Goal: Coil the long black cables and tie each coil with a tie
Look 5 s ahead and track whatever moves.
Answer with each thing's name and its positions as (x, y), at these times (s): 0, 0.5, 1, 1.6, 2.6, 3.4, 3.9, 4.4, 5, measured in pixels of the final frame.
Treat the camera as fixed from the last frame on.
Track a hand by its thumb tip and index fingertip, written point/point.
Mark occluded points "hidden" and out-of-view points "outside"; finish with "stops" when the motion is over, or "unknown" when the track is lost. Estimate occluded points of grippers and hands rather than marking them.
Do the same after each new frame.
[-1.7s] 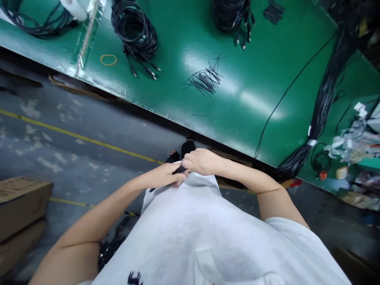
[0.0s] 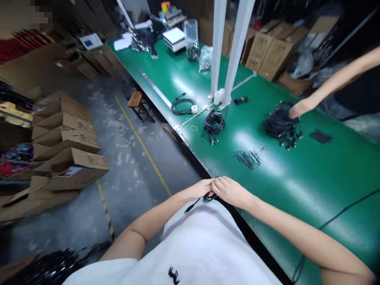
coiled black cable: (208, 196) (200, 194) (207, 168) (223, 173) (228, 170) (232, 167) (216, 122) (218, 120) hidden
left hand: (220, 185)/(217, 188) (209, 185)/(205, 187) (204, 165)/(210, 153) (220, 175)/(221, 167) (228, 179)/(231, 173) (233, 157)/(233, 161) (212, 113)/(215, 116) (209, 127)/(210, 123) (205, 199)/(204, 191)
right hand: (216, 188)/(214, 186) (209, 185)/(209, 184) (214, 166)/(214, 167) (220, 173)/(221, 173) (237, 172)/(236, 172) (245, 176)/(240, 179) (227, 203)/(224, 205) (222, 234)/(222, 236) outside

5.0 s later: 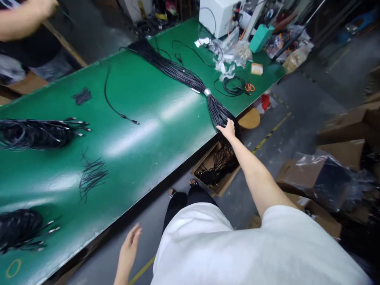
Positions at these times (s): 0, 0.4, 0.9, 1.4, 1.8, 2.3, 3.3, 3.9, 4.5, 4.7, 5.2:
bundle of long black cables: (205, 90) (203, 87) (196, 82) (148, 78) (153, 93) (149, 103) (145, 94) (148, 98) stops
small silver blade: (195, 91) (195, 91) (195, 91) (195, 91) (195, 91) (195, 91) (165, 110) (169, 112) (163, 113) stops
clear plastic wrap band: (207, 93) (207, 92) (207, 95) (156, 88) (158, 97) (153, 104) (151, 100) (153, 103) stops
left hand: (142, 231)/(141, 227) (151, 221)/(152, 218) (166, 146)/(170, 147) (143, 79)/(149, 75) (143, 84)/(142, 84) (130, 91)/(130, 91) (160, 111)/(156, 108) (169, 116)/(154, 110) (165, 118)/(156, 113) (164, 119)/(156, 113) (167, 120)/(157, 113)
right hand: (218, 127)/(228, 119) (211, 113)/(223, 106) (216, 113)/(219, 111) (177, 118)/(176, 115) (172, 122)/(172, 118) (167, 119)/(167, 114) (170, 114)/(169, 115) (171, 115)/(171, 115) (166, 116)/(165, 116) stops

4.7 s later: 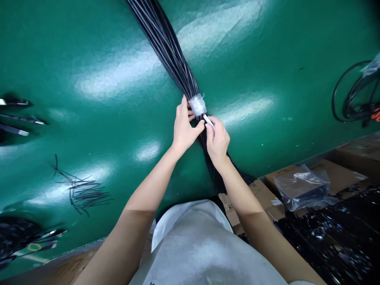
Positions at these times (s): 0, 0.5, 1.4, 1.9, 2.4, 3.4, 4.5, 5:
small silver blade: (209, 121) (210, 118) (206, 122) (208, 121) (206, 115) (245, 88) stops
clear plastic wrap band: (197, 105) (197, 106) (192, 108) (194, 106) (195, 107) (173, 110) (326, 76) (326, 76)
long black cable: hidden hidden hidden hidden hidden hidden (186, 117) (241, 145)
left hand: (201, 118)/(187, 95) (205, 122)/(189, 95) (196, 121)/(196, 107) (198, 122)/(196, 107) (198, 123)/(196, 109) (171, 115)/(179, 121) (193, 128)/(192, 132) (211, 145)/(199, 130)
right hand: (208, 124)/(206, 117) (210, 119)/(205, 117) (214, 122)/(207, 121) (208, 122)/(203, 120) (207, 116)/(201, 114) (226, 118)/(229, 103) (210, 131)/(209, 125) (258, 173)/(251, 171)

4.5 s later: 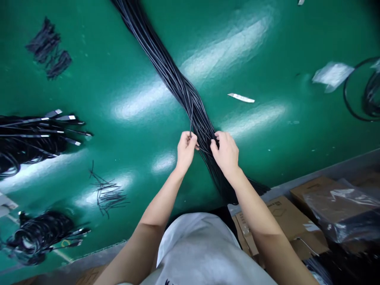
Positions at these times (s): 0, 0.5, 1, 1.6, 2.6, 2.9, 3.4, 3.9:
bundle of long black cables: (193, 107) (193, 107) (214, 128) (241, 111) (247, 171) (262, 175) (264, 163) (269, 199)
long black cable: (191, 127) (249, 152) hidden hidden hidden hidden (234, 202) hidden
left hand: (198, 136)/(197, 140) (216, 151)/(204, 138) (258, 196)/(255, 183) (255, 192)/(250, 175) unknown
right hand: (214, 139)/(214, 133) (271, 182)/(264, 180) (240, 188)/(243, 168) (272, 179)/(273, 168) (287, 260)/(270, 231) (248, 223)/(252, 206) (256, 209)/(256, 206) unknown

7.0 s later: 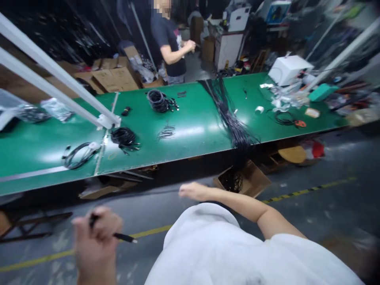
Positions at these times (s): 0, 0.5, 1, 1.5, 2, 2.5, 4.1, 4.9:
long black cable: (134, 195) (194, 176) (187, 173) (203, 191) (167, 189) (181, 166) (147, 150) (160, 163)
left hand: (73, 214)/(102, 209) (197, 176)/(201, 178) (173, 164)/(180, 168) (206, 194)/(210, 194) (142, 192)/(149, 183) (179, 168)/(184, 175) (128, 151)/(126, 154) (159, 170)/(168, 177)
right hand: (184, 189)/(184, 193) (199, 163)/(198, 166) (210, 153)/(209, 159) (219, 201)/(219, 204) (223, 163)/(222, 167) (186, 155)/(187, 159) unknown

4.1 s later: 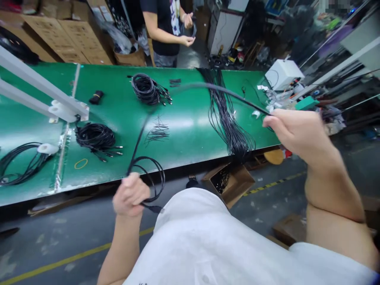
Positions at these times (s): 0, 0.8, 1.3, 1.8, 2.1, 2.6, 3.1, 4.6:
long black cable: (147, 176) (168, 194) (167, 193) (125, 187) (169, 181) (145, 175) (180, 186) (192, 173)
left hand: (121, 181)/(118, 186) (169, 206)/(178, 209) (133, 196)/(143, 210) (95, 176)/(108, 163) (182, 182)/(188, 187) (142, 168)/(150, 166) (163, 186)/(174, 191) (197, 178)/(192, 188)

